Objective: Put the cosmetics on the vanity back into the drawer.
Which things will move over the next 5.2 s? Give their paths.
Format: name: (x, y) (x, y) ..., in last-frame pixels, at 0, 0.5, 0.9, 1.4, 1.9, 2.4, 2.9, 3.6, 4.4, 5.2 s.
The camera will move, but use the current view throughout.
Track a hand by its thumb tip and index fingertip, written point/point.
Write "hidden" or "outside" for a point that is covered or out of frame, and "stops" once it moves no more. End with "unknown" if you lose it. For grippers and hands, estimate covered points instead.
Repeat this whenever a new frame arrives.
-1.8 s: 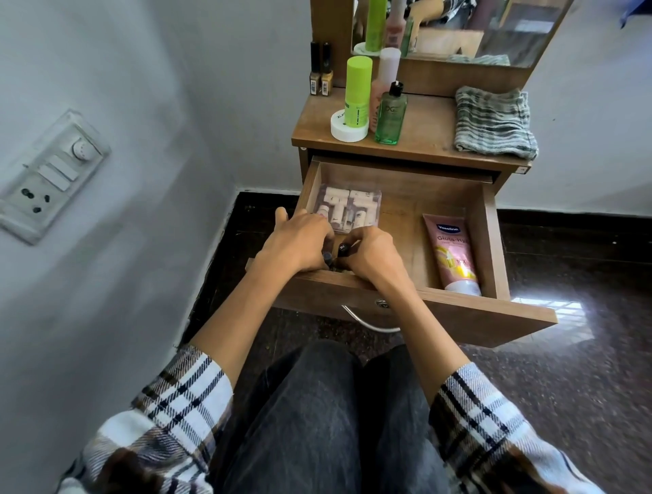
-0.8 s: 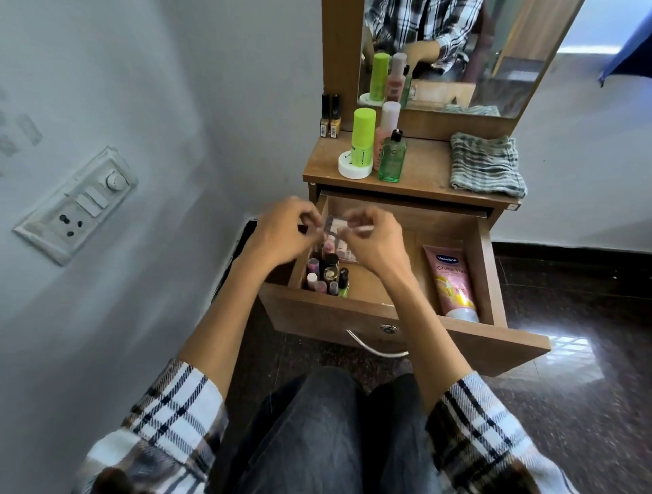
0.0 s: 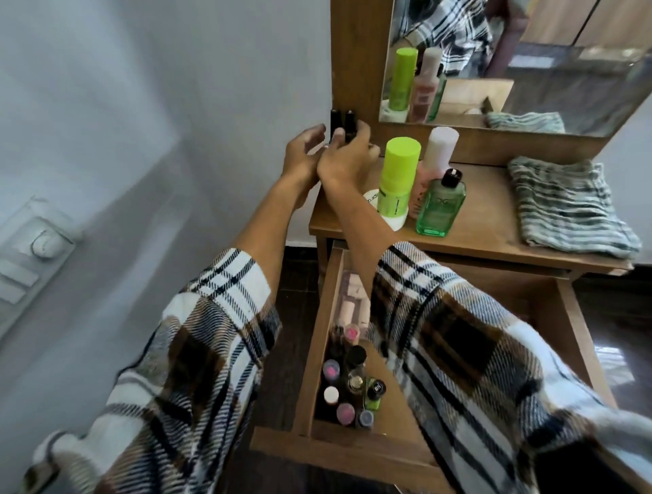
black-capped amber nail polish: (335, 122) (335, 128) (305, 141) (379, 276) (382, 337) (374, 343) (373, 345) stops
black-capped orange nail polish: (349, 124) (348, 128) (320, 143) (402, 267) (406, 347) (389, 349) (387, 347) (391, 353) stops
left hand: (330, 146)/(321, 130) (335, 142)/(332, 133) (307, 146)/(308, 137) (386, 297)/(383, 281) (396, 349)/(392, 320) (383, 353)/(378, 347) (377, 352)/(382, 341) (378, 354)/(379, 338) (388, 226)/(365, 191) (405, 201)/(382, 180)
right hand: (343, 131)/(360, 122) (352, 141)/(354, 131) (331, 138)/(323, 144) (402, 277)/(395, 259) (410, 350)/(405, 328) (394, 352)/(385, 335) (387, 369)/(389, 335) (417, 350)/(419, 328) (453, 229)/(468, 217) (429, 214)/(453, 195)

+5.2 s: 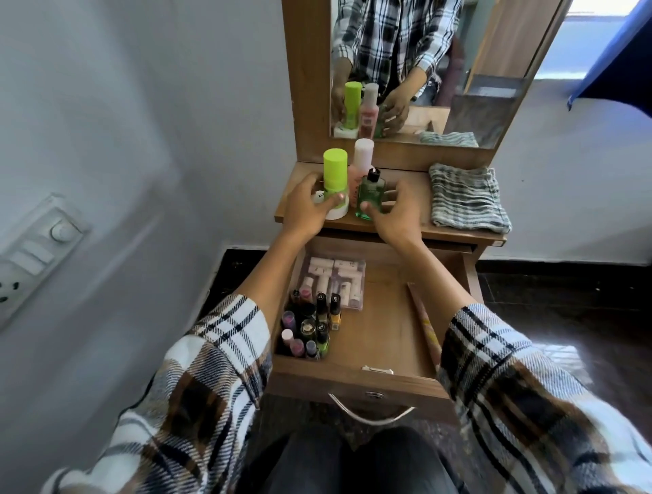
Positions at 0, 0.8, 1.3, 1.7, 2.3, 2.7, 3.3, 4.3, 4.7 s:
lime green cylindrical bottle: (335, 177) (370, 301) (395, 298) (388, 288) (387, 285) (387, 277) (378, 286) stops
clear green bottle with black cap: (370, 196) (412, 312) (417, 309) (411, 292) (404, 294) stops
round white jar: (334, 209) (334, 209) (334, 209) (334, 209) (334, 209) (334, 209) (332, 202) (375, 334) (375, 340)
pink bottle with white cap: (360, 168) (360, 168) (360, 168) (360, 168) (360, 168) (360, 168) (360, 168) (422, 308) (409, 337)
left hand: (343, 193)/(328, 179) (381, 323)/(369, 291) (399, 314)/(382, 291) (397, 294)/(374, 280) (385, 278)/(378, 277) (368, 270)/(373, 276) (359, 213)/(320, 196) (380, 356)/(381, 302) (370, 344)/(367, 326)
right hand: (361, 203)/(379, 189) (407, 319)/(419, 299) (415, 307)/(425, 298) (410, 285)/(422, 284) (414, 283)/(420, 280) (413, 284)/(419, 282) (362, 190)/(392, 159) (414, 312)/(421, 318) (399, 342)/(417, 354)

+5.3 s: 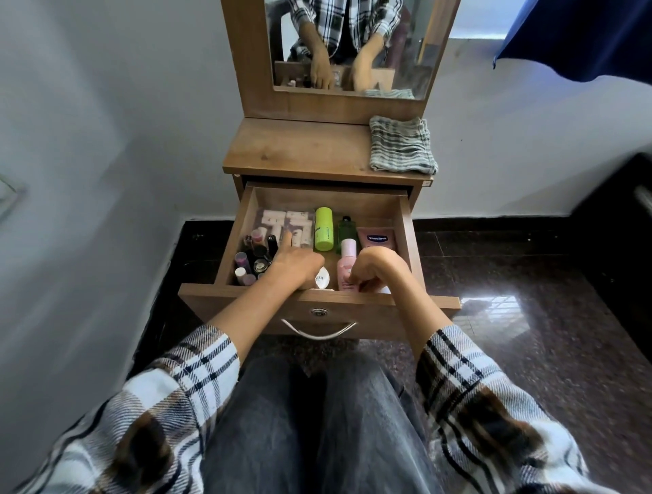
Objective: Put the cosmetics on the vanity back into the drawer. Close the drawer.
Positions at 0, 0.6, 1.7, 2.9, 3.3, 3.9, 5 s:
pink bottle with white cap: (347, 266) (341, 263) (337, 269) (335, 269) (335, 269) (335, 269) hidden
wooden drawer with metal handle: (322, 264) (322, 264) (322, 264) (321, 272) (321, 257) (327, 216) (327, 199)
left hand: (313, 272)/(310, 266) (306, 267)/(314, 267) (321, 273)/(324, 252) (185, 288)/(178, 277) (194, 270)/(186, 259) (217, 209)/(211, 203) (235, 182)/(226, 177)
right hand: (351, 277)/(355, 286) (341, 274)/(347, 274) (352, 277)/(355, 270) (449, 304)/(451, 292) (446, 284)/(445, 275) (434, 222)/(434, 215) (422, 192)/(449, 185)

